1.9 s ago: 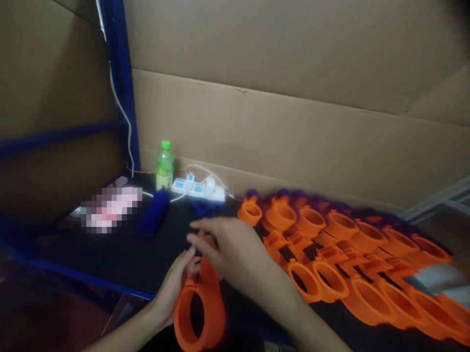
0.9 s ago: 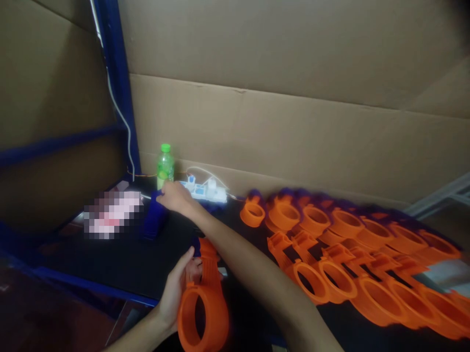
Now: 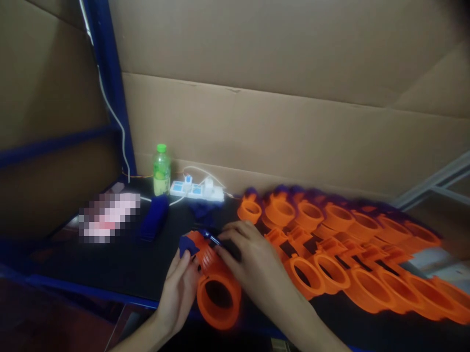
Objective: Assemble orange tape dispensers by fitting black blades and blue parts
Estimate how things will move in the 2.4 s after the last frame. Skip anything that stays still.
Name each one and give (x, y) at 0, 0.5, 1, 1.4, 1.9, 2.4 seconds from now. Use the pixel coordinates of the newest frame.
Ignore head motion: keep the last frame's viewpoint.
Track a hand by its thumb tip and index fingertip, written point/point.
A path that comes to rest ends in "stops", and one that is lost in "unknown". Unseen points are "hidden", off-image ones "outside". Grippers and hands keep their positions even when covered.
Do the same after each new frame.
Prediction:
orange tape dispenser frame: (214, 284) (215, 286) (216, 288) (212, 296) (214, 299) (215, 301)
long blue cover plate: (219, 242) (217, 254) (219, 258) (222, 277) (226, 284) (229, 290)
left hand: (190, 246)/(198, 232) (193, 251)/(195, 234) (194, 252)/(194, 235) (199, 259)/(193, 235) (200, 269)/(196, 236) (202, 281)/(201, 244)
right hand: (222, 241)/(217, 240) (220, 261)/(221, 252) (219, 265)/(219, 253) (216, 261)/(219, 258) (215, 253)/(209, 248) (219, 257)/(213, 253)

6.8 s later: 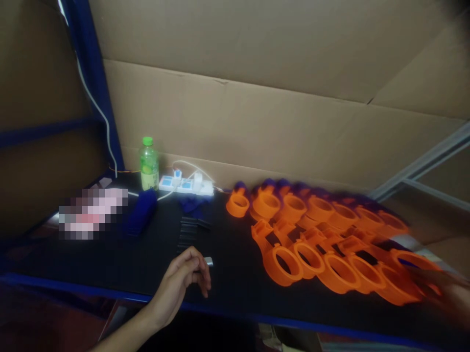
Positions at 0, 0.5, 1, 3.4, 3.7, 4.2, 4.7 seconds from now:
orange tape dispenser frame: (445, 289) (445, 289) (445, 289) (424, 281) stops
orange tape dispenser frame: hidden hidden (255, 266) (186, 291) (186, 292) (183, 291) (182, 292)
long blue cover plate: hidden hidden (420, 264) (410, 262) (407, 260) stops
left hand: (199, 256)/(201, 268) (200, 255)/(203, 267) (200, 281)/(209, 241) (183, 242)/(206, 251) (183, 242)/(206, 250) (181, 241)/(200, 243) (183, 242)/(201, 244)

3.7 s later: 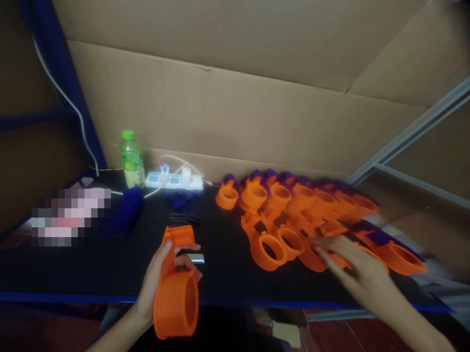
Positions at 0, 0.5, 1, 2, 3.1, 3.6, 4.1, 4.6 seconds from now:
orange tape dispenser frame: (177, 287) (173, 287) (173, 288) (174, 292) (177, 300) (177, 302) (180, 307) (185, 304)
thin metal blade: hidden hidden (200, 257) (216, 319) (216, 251) (217, 249) (208, 248) (203, 244)
left hand: (172, 238)/(196, 244) (170, 238)/(190, 237) (172, 238)/(191, 238) (176, 240)/(195, 243) (188, 250)/(197, 252) (190, 251)/(199, 253) (198, 254)/(206, 250) (199, 257)/(206, 249)
right hand: (318, 250)/(309, 241) (202, 277)/(188, 266) (213, 264)/(203, 258) (230, 305)/(226, 315) (221, 248)/(222, 256) (225, 245)/(224, 253) (214, 243)/(214, 251) (202, 226)/(201, 235)

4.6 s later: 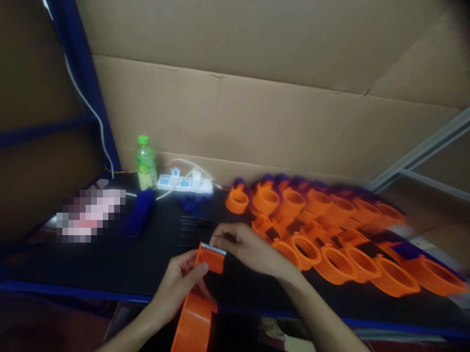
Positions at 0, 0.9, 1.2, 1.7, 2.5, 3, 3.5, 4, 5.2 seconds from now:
orange tape dispenser frame: (196, 308) (192, 302) (192, 301) (196, 306) (186, 305) (185, 301) (185, 303) (185, 302) hidden
thin metal blade: (214, 248) (205, 240) (207, 241) (208, 243) (195, 242) (195, 241) (195, 241) (195, 240) hidden
small black blade insert: hidden hidden hidden (209, 251) (197, 250) (196, 249) (196, 249) (195, 248) hidden
small blue side cap: hidden hidden hidden hidden hidden hidden (203, 206) (209, 207) (188, 235)
left hand: (210, 261)/(217, 254) (201, 250)/(208, 249) (202, 250)/(207, 246) (206, 255)/(208, 250) (191, 243)/(200, 248) stops
right hand: (214, 231)/(212, 239) (243, 251)/(237, 247) (251, 260)/(241, 250) (223, 255)/(223, 250) (214, 235)/(206, 228) (199, 210)/(200, 205) (200, 208)/(201, 202) (204, 206)/(207, 203) (195, 243)/(196, 241)

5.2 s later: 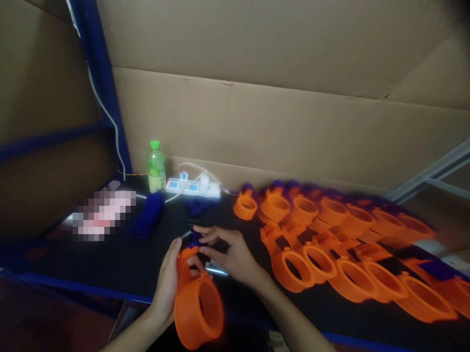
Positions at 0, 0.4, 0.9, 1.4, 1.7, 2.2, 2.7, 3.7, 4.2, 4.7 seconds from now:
orange tape dispenser frame: hidden (198, 299) (196, 302) (195, 305) (202, 305) (194, 298) (197, 293) (203, 285) (202, 293) (204, 297)
long blue cover plate: (150, 213) (150, 213) (150, 213) (150, 213) (150, 213) (150, 213) (149, 211) (201, 229) (209, 249) (213, 258)
small blue side cap: (195, 240) (200, 240) (198, 245) (195, 247) (196, 248) (187, 243) (184, 241) (182, 239) (184, 242) (186, 247)
right hand: (202, 248)/(204, 246) (206, 247)/(209, 251) (206, 255)/(202, 258) (206, 261)/(194, 250) (204, 254)/(199, 246) (188, 246)/(184, 236) (155, 198)/(162, 195) (199, 226)/(196, 223) (202, 258)/(205, 241) (207, 261)/(210, 246)

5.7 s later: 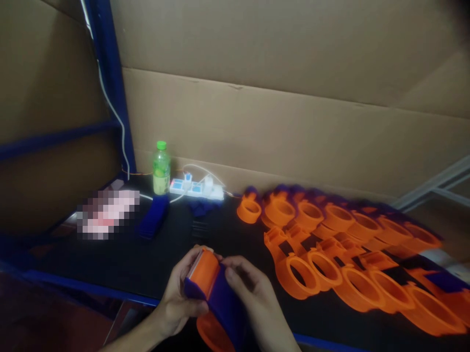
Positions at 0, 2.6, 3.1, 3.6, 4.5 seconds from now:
orange tape dispenser frame: (210, 303) (462, 297) outside stops
orange tape dispenser frame: (427, 310) (427, 310) hidden hidden (199, 288)
long blue cover plate: (228, 305) (437, 278) (446, 280) stops
left hand: (204, 307)/(205, 249) (202, 263)/(212, 268) (202, 262)/(212, 269) (202, 262)/(213, 269) (185, 246)/(198, 257)
right hand: (226, 268)/(220, 267) (431, 275)/(441, 288) unknown

